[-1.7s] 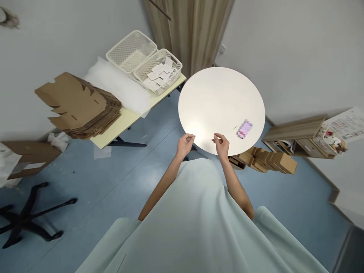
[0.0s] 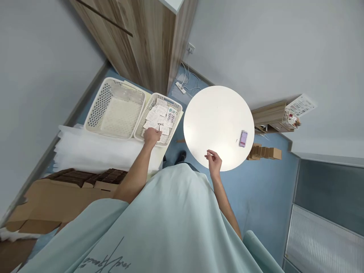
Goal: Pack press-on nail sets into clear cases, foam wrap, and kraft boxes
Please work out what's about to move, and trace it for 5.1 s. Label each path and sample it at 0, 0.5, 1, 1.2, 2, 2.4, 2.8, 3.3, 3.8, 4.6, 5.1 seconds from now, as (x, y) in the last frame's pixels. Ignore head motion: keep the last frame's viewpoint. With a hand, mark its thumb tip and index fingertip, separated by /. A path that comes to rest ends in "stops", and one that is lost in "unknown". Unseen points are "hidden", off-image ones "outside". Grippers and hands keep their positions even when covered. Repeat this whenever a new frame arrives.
white card of press-on nails: hidden (183, 138) (221, 153) (228, 155) (224, 149) (220, 146) (219, 150) (217, 145) (219, 145) (222, 146) (222, 145)
right hand: (208, 151)/(207, 151) (201, 146)/(199, 145) (226, 154)/(223, 156) (233, 158)/(227, 161) (228, 154)/(224, 156) (225, 150)/(221, 153) (223, 153)/(218, 157) (219, 151)/(218, 152) (225, 149)/(222, 151) (225, 152)/(224, 143) (218, 154)/(224, 138)

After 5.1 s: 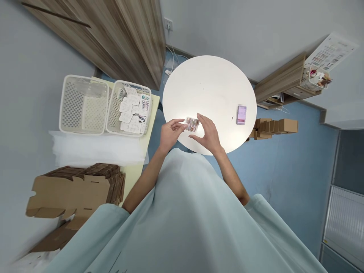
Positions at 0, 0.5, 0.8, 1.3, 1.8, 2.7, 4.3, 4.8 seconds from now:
white card of press-on nails: (192, 124) (192, 125) (195, 125) (197, 126) (193, 124) (177, 128) (158, 128) hidden
left hand: (188, 125)/(184, 121) (186, 121)/(189, 123) (189, 126)/(189, 122) (193, 126)/(191, 126) (193, 126)/(188, 126) (164, 128)/(164, 126) (87, 91)/(91, 90) (85, 100)/(82, 100)
right hand: (188, 135)/(193, 115) (186, 132)/(198, 108) (190, 131)/(200, 109) (196, 129)/(197, 119) (196, 128)/(196, 124) (180, 132)/(175, 118) (153, 134)/(152, 117) (146, 135)/(142, 117)

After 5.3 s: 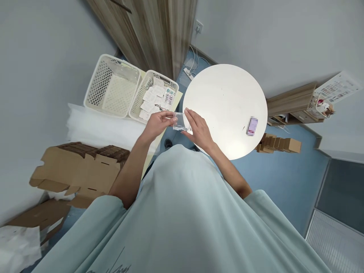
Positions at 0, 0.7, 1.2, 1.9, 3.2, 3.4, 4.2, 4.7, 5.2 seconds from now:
white card of press-on nails: hidden hidden hidden hidden (197, 128) (195, 128) (213, 128) (218, 133) (215, 137)
clear hinged plastic case: (181, 121) (218, 131) (218, 136) (214, 138) (188, 134) (180, 136) (200, 132) (215, 132) (218, 133)
left hand: (180, 119)/(176, 116) (214, 134)/(212, 133) (217, 140)/(209, 125) (210, 141)/(206, 128) (184, 138)/(180, 131) (176, 140)/(172, 133) (195, 136)/(191, 131) (207, 134)/(206, 128) (209, 137)/(209, 130)
right hand: (181, 130)/(181, 110) (212, 130)/(213, 128) (212, 144)/(213, 134) (214, 147)/(212, 138) (198, 129)/(199, 125) (195, 130)/(197, 125) (216, 127)/(217, 129) (221, 132)/(220, 131) (216, 135)/(215, 135)

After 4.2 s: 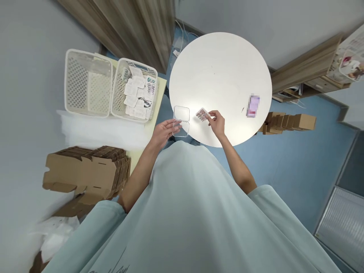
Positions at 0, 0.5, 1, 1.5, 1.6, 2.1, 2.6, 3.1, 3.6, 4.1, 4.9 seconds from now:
white card of press-on nails: (202, 114) (200, 120) (198, 126) (197, 129) (197, 129) (196, 132) (195, 126) (191, 124) (178, 120) (182, 118) (183, 116)
clear hinged plastic case: (181, 122) (197, 119) (199, 120) (198, 121) (198, 123) (197, 124) (195, 126) (191, 124) (178, 120) (182, 118) (183, 116)
left hand: (179, 127)/(176, 121) (192, 123)/(192, 116) (194, 126)/(195, 117) (194, 129)/(195, 119) (194, 129)/(195, 120) (191, 128)/(193, 121) (190, 123)/(191, 116) (188, 125)/(186, 117) (175, 125)/(172, 120) (180, 122)/(180, 119) (149, 133)/(151, 130)
right hand: (205, 113)/(208, 115) (205, 118)/(207, 117) (202, 123)/(202, 122) (204, 121)/(204, 120) (208, 114)/(208, 114) (207, 108)/(205, 110) (198, 135)/(204, 130) (196, 128)/(197, 133) (181, 124)/(184, 129) (187, 122)/(186, 124) (160, 125)/(161, 126)

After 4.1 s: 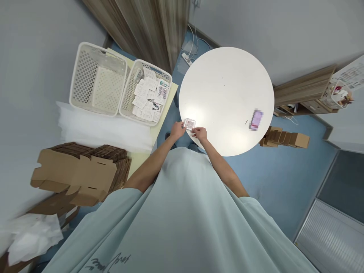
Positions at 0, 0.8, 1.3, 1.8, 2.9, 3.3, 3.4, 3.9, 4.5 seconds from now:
white foam wrap sheet: (105, 129) (105, 129) (104, 128) (104, 127) (189, 108) (213, 111) (213, 114) (210, 123) (209, 126)
left hand: (186, 128)/(186, 125) (157, 137)/(158, 133) (120, 148)/(122, 143) (117, 147)/(119, 142) (195, 127)/(195, 118) (217, 129)/(216, 122) (219, 130)/(218, 124) (217, 132)/(216, 129) (211, 125)/(209, 129)
right hand: (193, 129)/(192, 131) (169, 131)/(169, 131) (131, 137)/(132, 132) (129, 135)/(132, 135) (205, 127)/(208, 123) (223, 128)/(223, 125) (226, 128)/(225, 125) (219, 131)/(219, 131) (216, 131)/(216, 132)

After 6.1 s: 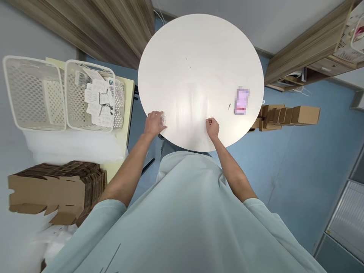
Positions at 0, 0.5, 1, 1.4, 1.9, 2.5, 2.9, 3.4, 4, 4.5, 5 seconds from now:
white card of press-on nails: (162, 120) (181, 123) (190, 126) (188, 126) hidden hidden hidden hidden hidden hidden hidden
clear hinged plastic case: (161, 120) (181, 123) (190, 126) (188, 126) (187, 127) (187, 127) (188, 127) hidden hidden hidden (187, 119)
white foam wrap sheet: (190, 116) (193, 117) (196, 117) (192, 114) (188, 113) (187, 116) (187, 116) (189, 119) (188, 115) (186, 109) (186, 107)
left hand: (165, 126)/(164, 114) (179, 130)/(181, 118) (187, 133)/(192, 123) (187, 129)/(186, 121) (182, 126)/(183, 127) (180, 126)/(180, 128) (181, 126)/(186, 126) (180, 140)/(189, 127) (183, 137)/(189, 127) (187, 125)/(184, 127) (182, 121)/(180, 120)
right hand: (208, 120)/(206, 121) (208, 125)/(211, 123) (208, 132)/(207, 133) (191, 131)/(191, 133) (183, 130)/(183, 132) (192, 126)/(193, 128) (192, 126)/(194, 126) (194, 127)/(197, 129) (198, 133)/(193, 126) (193, 122)/(193, 120) (193, 118)/(193, 117)

